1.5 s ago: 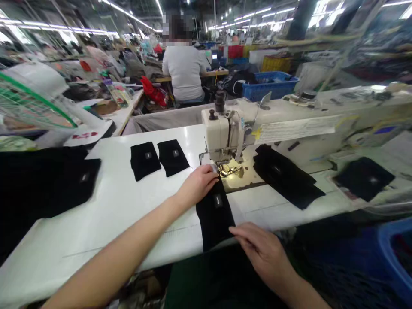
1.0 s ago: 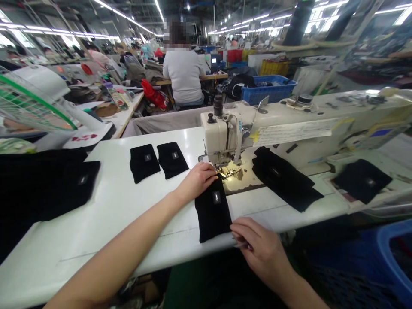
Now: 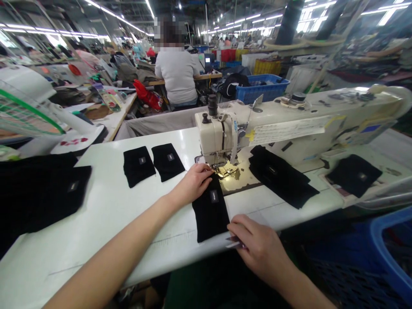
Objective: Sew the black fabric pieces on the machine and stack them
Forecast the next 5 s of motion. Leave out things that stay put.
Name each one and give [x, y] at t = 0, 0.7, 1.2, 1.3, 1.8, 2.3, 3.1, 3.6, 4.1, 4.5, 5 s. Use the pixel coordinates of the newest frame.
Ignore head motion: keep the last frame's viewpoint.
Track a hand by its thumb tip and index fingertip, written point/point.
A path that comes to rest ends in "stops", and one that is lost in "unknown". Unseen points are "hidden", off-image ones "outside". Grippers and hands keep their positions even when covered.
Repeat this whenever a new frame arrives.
black fabric piece with label: [210, 210] [209, 196] [205, 178] [205, 175] [198, 160] [195, 155] [190, 163] [191, 164] [172, 162] stops
black fabric piece with label: [282, 176] [282, 176] [282, 176] [282, 176] [282, 176] [282, 176] [282, 176] [277, 176] [278, 181] [263, 184] [238, 216]
black fabric piece with label: [167, 161] [167, 161] [167, 161] [167, 161] [167, 161] [167, 161] [167, 161] [160, 163] [142, 164] [146, 163] [146, 163]
pink thread snips: [236, 243] [235, 239] [228, 208] [226, 204] [221, 191] [232, 202] [237, 209] [295, 177] [301, 179] [305, 206] [288, 227]
left hand: [210, 178]/[216, 174] [220, 242]/[230, 231] [216, 215]/[225, 206] [215, 210]/[224, 202] [211, 188]/[219, 185] [211, 179]/[217, 176] [200, 189]/[205, 179] [194, 179]/[192, 164] [178, 176]/[178, 171] [242, 199]/[239, 177] [218, 202]/[220, 197]
right hand: [241, 238]/[227, 232] [240, 234]/[227, 227] [231, 208]/[224, 203] [228, 203]/[222, 199] [224, 188]/[219, 186] [236, 201]/[228, 196] [243, 206]/[230, 201] [283, 174]/[288, 169] [292, 174]/[294, 177] [286, 195]/[279, 190] [268, 224]/[268, 217]

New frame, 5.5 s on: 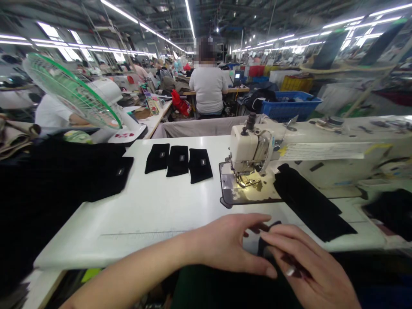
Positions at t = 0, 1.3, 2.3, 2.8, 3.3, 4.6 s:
black fabric piece with label: [265, 243] [229, 216] [235, 218] [234, 213] [234, 213] [236, 196]
pink thread snips: [293, 266] [264, 254] [262, 258] [258, 252] [257, 252] [255, 244]
left hand: [274, 273]/[273, 223] [231, 179]/[231, 183] [237, 185]/[237, 187] [236, 184]/[238, 185] [236, 184]/[238, 184] [243, 241]/[253, 233]
right hand: [277, 249]/[261, 239] [252, 246]/[247, 246] [265, 245]/[251, 240] [264, 244]/[249, 237] [262, 244]/[249, 238] [258, 240]/[248, 234]

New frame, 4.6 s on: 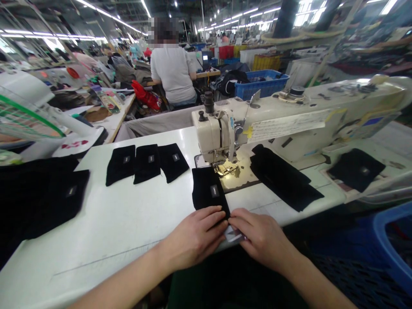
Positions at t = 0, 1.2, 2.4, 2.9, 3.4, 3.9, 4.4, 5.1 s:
black fabric piece with label: [173, 161] [173, 161] [173, 161] [173, 161] [148, 153] [149, 157] stops
black fabric piece with label: [209, 192] [198, 161] [193, 153] [190, 150] [175, 155] [176, 159] stops
black fabric piece with label: [284, 176] [284, 176] [284, 176] [271, 171] [276, 168] [255, 221] [234, 246] [216, 219]
pink thread snips: [237, 235] [221, 189] [237, 197] [282, 172] [301, 173] [294, 223] [282, 231] [249, 240]
left hand: [223, 237]/[232, 226] [213, 191]/[218, 186] [211, 178]/[216, 172] [208, 167]/[210, 167] [177, 165]/[173, 155] [244, 209]/[233, 168] [228, 227]/[230, 221] [214, 179]/[213, 176]
right hand: [240, 231]/[229, 226] [223, 188]/[219, 185] [238, 195]/[230, 191] [270, 171]/[276, 168] [294, 167]/[287, 168] [274, 221]/[271, 230] [258, 229]/[260, 244] [232, 239]/[231, 240]

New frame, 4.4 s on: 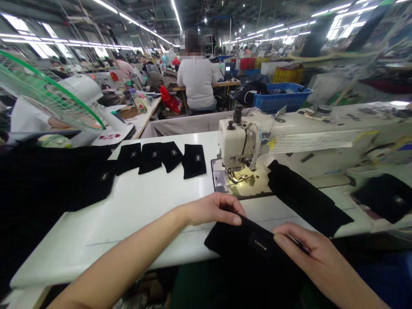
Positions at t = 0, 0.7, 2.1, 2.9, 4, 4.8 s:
black fabric piece with label: [248, 249] [229, 221] [227, 213] [227, 199] [221, 172] [214, 156]
pink thread snips: [299, 244] [260, 249] [249, 248] [252, 250] [239, 199] [239, 196]
left hand: [245, 229]/[245, 225] [229, 183]/[228, 180] [228, 181]/[229, 179] [235, 250]/[245, 237] [229, 204]/[235, 198] [226, 184]/[231, 179]
right hand: [273, 237]/[274, 253] [243, 244]/[242, 245] [256, 244]/[241, 234] [258, 248]/[244, 236] [240, 198]/[236, 196] [241, 195]/[235, 190]

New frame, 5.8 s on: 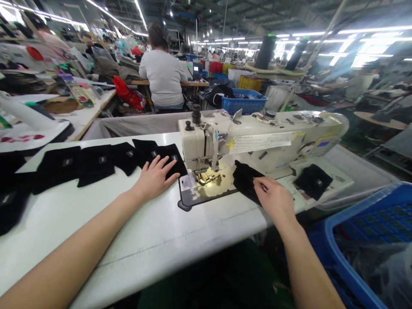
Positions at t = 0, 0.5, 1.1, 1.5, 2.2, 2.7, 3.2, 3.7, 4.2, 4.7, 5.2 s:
black fabric piece with label: [147, 152] [136, 157] stops
black fabric piece with label: [172, 160] [161, 164] stops
black fabric piece with label: [250, 182] [209, 241] [192, 224] [192, 227] [192, 222] [192, 222] [191, 221] [193, 220] [191, 203] [189, 191] [185, 178]
pink thread snips: [264, 187] [258, 239] [230, 239] [221, 252] [220, 249] [219, 250] [218, 249] [216, 254] [216, 247] [210, 226] [206, 204]
left hand: [176, 174]/[175, 162] [217, 217]/[217, 196] [189, 183]/[194, 183] [196, 185]/[195, 188] [195, 186]/[197, 186] [195, 186]/[198, 186] [195, 185]/[197, 184] [195, 206]/[200, 203] [203, 251]/[211, 240] [201, 231]/[207, 223] [196, 210]/[203, 206]
right hand: [259, 182]/[254, 181] [240, 232]/[231, 235] [219, 233]/[211, 227] [219, 248]/[204, 244] [222, 244]/[208, 242] [222, 247]/[209, 247] [221, 244]/[208, 243] [223, 247]/[207, 239] [220, 244]/[207, 240] [214, 224]/[205, 220] [207, 204]/[203, 202]

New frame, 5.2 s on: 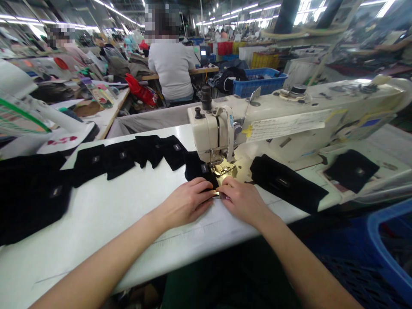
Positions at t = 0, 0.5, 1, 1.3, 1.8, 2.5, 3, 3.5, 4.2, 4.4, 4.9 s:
black fabric piece with label: [136, 154] [136, 154] [136, 154] [136, 154] [136, 154] [136, 154] [136, 154] [136, 154] [136, 154] [136, 154] [137, 145]
black fabric piece with label: [151, 149] [151, 149] [151, 149] [151, 149] [151, 149] [151, 149] [151, 149] [151, 149] [126, 154] [89, 132] [95, 148]
black fabric piece with label: [173, 152] [173, 152] [173, 152] [173, 152] [173, 152] [161, 162] [162, 168] [159, 175] [149, 151] [121, 129] [125, 144]
black fabric piece with label: [199, 170] [193, 158] [191, 152] [189, 154] [186, 160] [157, 210] [165, 169] [164, 174] [151, 151] [121, 129] [128, 144]
pink thread snips: [222, 196] [217, 187] [221, 192] [223, 195] [226, 194] [232, 198] [232, 198] [232, 198] hidden hidden hidden
left hand: [212, 202]/[219, 197] [209, 186]/[214, 184] [208, 178]/[212, 176] [207, 179]/[212, 176] [197, 183]/[202, 174] [148, 236]/[158, 230] [152, 186]/[158, 184] [154, 192]/[154, 194] [151, 165]/[155, 165] [127, 150]/[132, 148] [123, 162]/[131, 162]
right hand: [223, 195]/[218, 194] [219, 184]/[214, 182] [224, 191]/[218, 187] [227, 194]/[220, 188] [222, 198]/[226, 188] [169, 182]/[170, 178] [163, 147]/[168, 141] [167, 148]/[170, 145] [142, 138]/[147, 132] [119, 128]/[122, 121] [117, 142]/[121, 137]

